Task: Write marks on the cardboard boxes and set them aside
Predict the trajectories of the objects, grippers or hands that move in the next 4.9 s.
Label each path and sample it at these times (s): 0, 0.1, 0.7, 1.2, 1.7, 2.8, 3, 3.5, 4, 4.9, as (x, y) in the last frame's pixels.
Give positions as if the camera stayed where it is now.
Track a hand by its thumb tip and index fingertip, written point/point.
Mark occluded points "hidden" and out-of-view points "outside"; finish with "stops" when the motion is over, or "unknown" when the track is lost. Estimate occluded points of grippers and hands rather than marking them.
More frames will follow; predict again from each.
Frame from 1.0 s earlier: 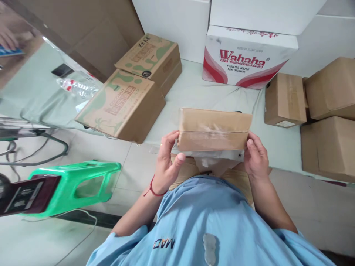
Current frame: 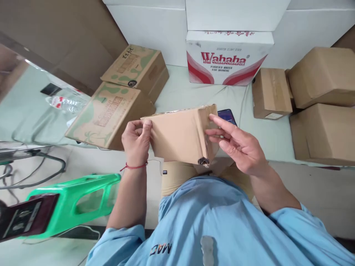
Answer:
flat brown cardboard box with a black corner mark: (180, 135) (176, 130) (182, 125) stops
pen with a clear barrel and black grip: hidden hidden (245, 137) (261, 151) (239, 134) (234, 127) (233, 127) (237, 127) (236, 129) (228, 134)
left hand: (148, 119)/(144, 125) (150, 116)/(140, 117) (201, 141)/(204, 121) (201, 144)/(211, 126) (207, 140)/(215, 116) stops
right hand: (219, 144)/(212, 119) (219, 138)/(212, 114) (251, 147)/(243, 140) (256, 150)/(258, 151) (220, 136)/(221, 136) (216, 130)/(217, 134) (217, 130)/(217, 135) (221, 131)/(221, 135) (220, 132)/(220, 135) (211, 136)/(212, 138)

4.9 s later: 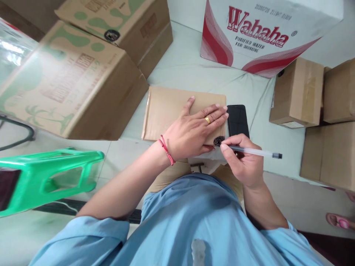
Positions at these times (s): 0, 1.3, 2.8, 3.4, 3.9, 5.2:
flat brown cardboard box with a black corner mark: (184, 116) (184, 116) (184, 116) (184, 116) hidden (167, 63)
pen with a clear barrel and black grip: (250, 151) (285, 153) stops
black smartphone: (239, 124) (239, 124) (252, 163) (262, 150) (263, 145) (263, 145)
left hand: (212, 143)/(231, 116) (175, 137)/(185, 99) (193, 140)/(198, 105) (185, 139)/(194, 94) unknown
right hand: (222, 144)/(222, 147) (255, 146)/(266, 136) (223, 168)/(252, 152) (240, 155)/(260, 146) (252, 149)/(264, 140) (282, 120)/(317, 116)

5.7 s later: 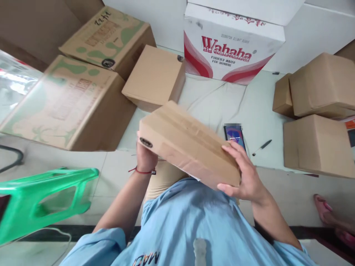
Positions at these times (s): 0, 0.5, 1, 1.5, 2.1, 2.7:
narrow taped cardboard box with a white label: (190, 146) (180, 161) (194, 152) (195, 146) (189, 144) (190, 150)
left hand: (141, 130)/(157, 127) (142, 150)/(146, 143) (154, 166)/(156, 140) (162, 163)/(150, 134) (136, 144)/(155, 140) (146, 145)/(146, 131)
right hand: (217, 185)/(224, 147) (216, 153)/(218, 145) (233, 150)/(238, 141) (236, 157)/(240, 140) (232, 164)/(232, 147) (234, 153)/(230, 149)

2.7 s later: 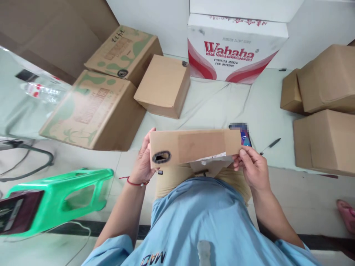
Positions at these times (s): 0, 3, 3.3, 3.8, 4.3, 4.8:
narrow taped cardboard box with a white label: (195, 148) (205, 156) (208, 164) (211, 157) stops
pen with a clear barrel and black grip: (271, 146) (315, 149) (248, 121) (229, 117) (227, 115) (228, 119)
left hand: (155, 144)/(155, 132) (196, 134)/(188, 129) (190, 134)/(183, 130) (208, 140)/(207, 134) (209, 139)/(210, 132) (209, 139)/(210, 131)
right hand: (239, 150)/(235, 148) (298, 143)/(303, 147) (246, 118)/(238, 116) (212, 115)/(215, 116) (214, 114)/(214, 118) (215, 119)/(215, 124)

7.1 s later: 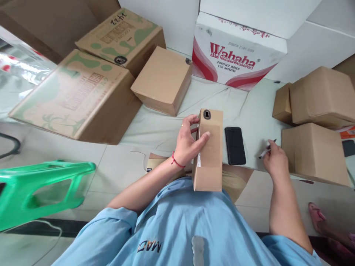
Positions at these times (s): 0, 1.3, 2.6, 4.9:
narrow taped cardboard box with a white label: (209, 150) (211, 148) (212, 142) (138, 131)
black smartphone: (235, 146) (237, 136) (246, 141) (247, 143)
left hand: (208, 134)/(198, 117) (211, 188)/(223, 163) (209, 178)/(211, 165) (106, 176)/(94, 176)
right hand: (267, 152)/(267, 140) (225, 149)/(244, 136) (236, 146)/(253, 142) (276, 152)/(281, 148)

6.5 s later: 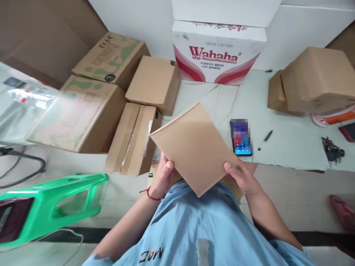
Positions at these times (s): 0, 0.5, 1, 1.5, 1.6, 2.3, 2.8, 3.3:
plain brown taped cardboard box: (195, 149) (206, 137) (214, 143) (204, 134) (206, 134) (209, 131) (185, 114) (186, 119)
right hand: (226, 161)/(218, 149) (215, 165)/(215, 153) (222, 154)/(224, 147) (216, 148)/(216, 142) (216, 151)/(216, 145) (222, 152)/(220, 153) (205, 163)/(204, 136) (209, 142)/(198, 127)

